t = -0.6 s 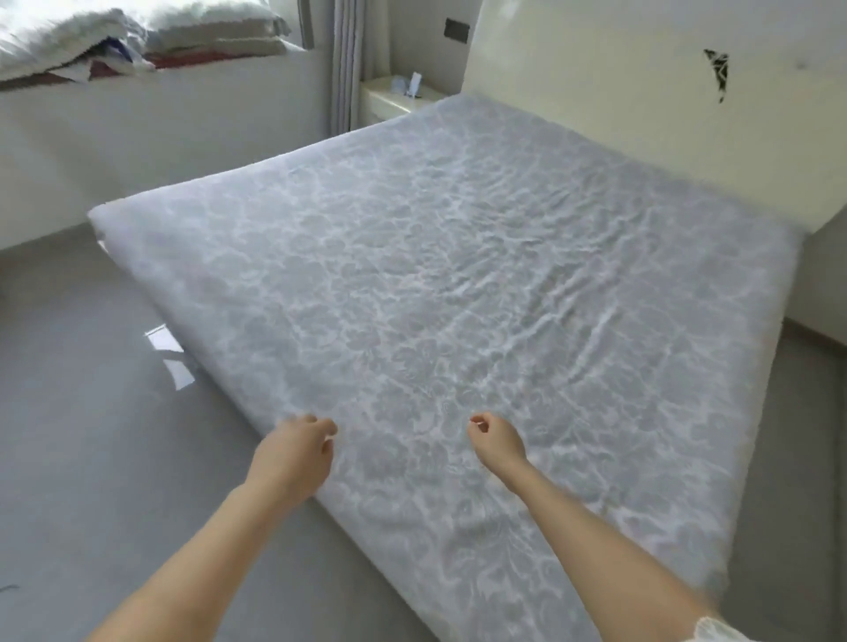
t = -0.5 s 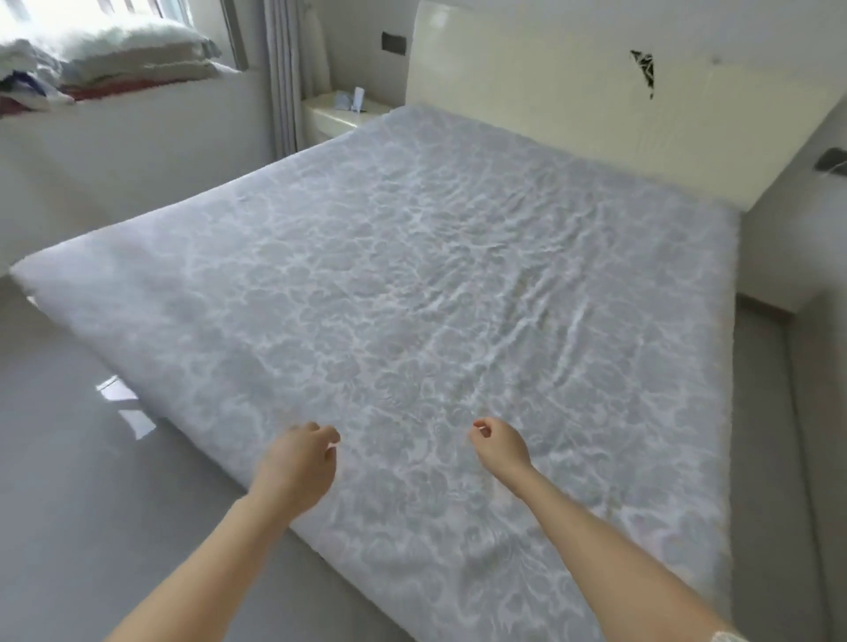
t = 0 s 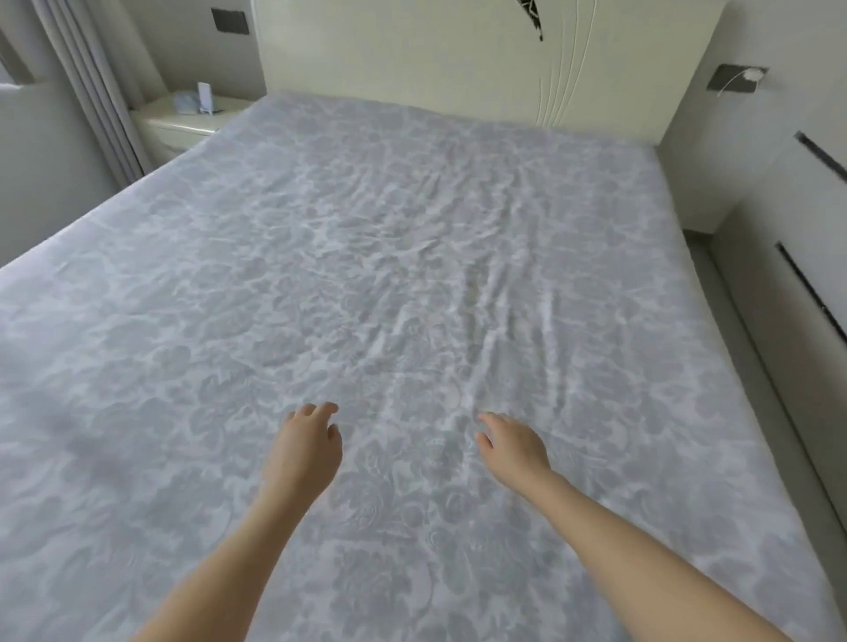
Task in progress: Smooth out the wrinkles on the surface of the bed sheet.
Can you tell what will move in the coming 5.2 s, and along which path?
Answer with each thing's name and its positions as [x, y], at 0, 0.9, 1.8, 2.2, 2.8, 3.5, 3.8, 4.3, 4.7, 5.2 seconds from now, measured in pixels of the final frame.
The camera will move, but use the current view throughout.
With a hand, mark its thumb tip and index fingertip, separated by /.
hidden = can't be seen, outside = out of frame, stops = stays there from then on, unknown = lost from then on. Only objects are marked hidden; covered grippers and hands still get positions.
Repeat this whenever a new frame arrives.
gray floral bed sheet: [404, 311] [481, 320] [554, 351] [570, 370] [598, 482] [628, 520] [682, 543] [369, 324] stops
left hand: [329, 418]/[333, 399] [533, 396]/[534, 382] [659, 448]/[666, 435] [609, 457]/[598, 431] outside outside outside [827, 602]/[794, 582] [813, 432]/[781, 420] [592, 339]/[567, 332]
right hand: [481, 425]/[480, 411] [635, 431]/[653, 429] [738, 468]/[760, 480] [624, 424]/[642, 402] [745, 603]/[776, 579] outside outside outside outside [658, 337]/[637, 319]

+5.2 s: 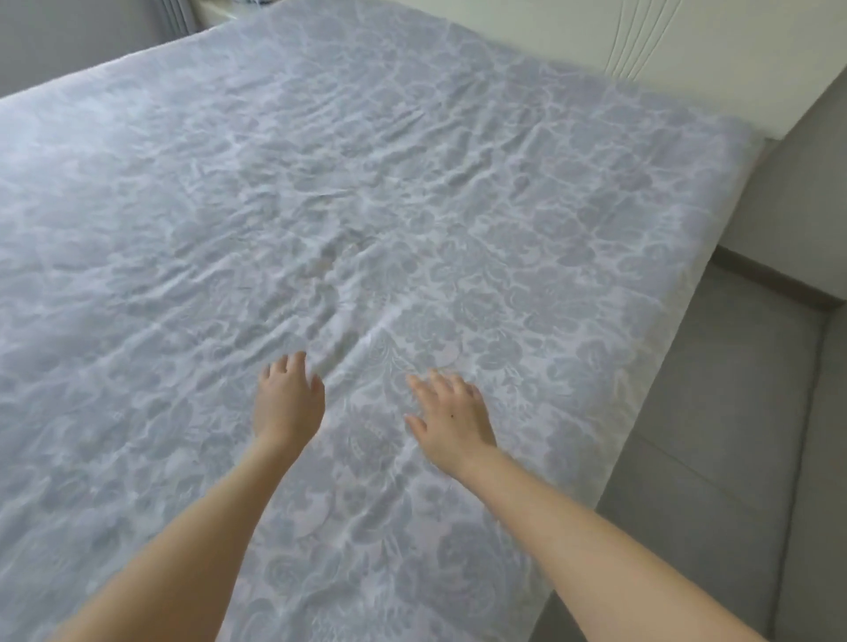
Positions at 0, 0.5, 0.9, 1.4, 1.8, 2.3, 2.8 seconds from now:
gray floral bed sheet: [311, 258] [406, 259] [466, 227] [466, 227] [509, 182] [561, 144] [607, 118]
left hand: [314, 372]/[298, 349] [470, 416]/[452, 407] [469, 308]/[457, 305] [464, 188]/[448, 177] [589, 225]/[579, 217] [546, 156]/[529, 149] [642, 144]/[625, 141]
right hand: [407, 408]/[412, 369] [577, 351]/[581, 328] [598, 247]/[611, 261] [499, 195]/[493, 171] [628, 202]/[629, 204] [587, 143]/[580, 135] [630, 118]/[624, 111]

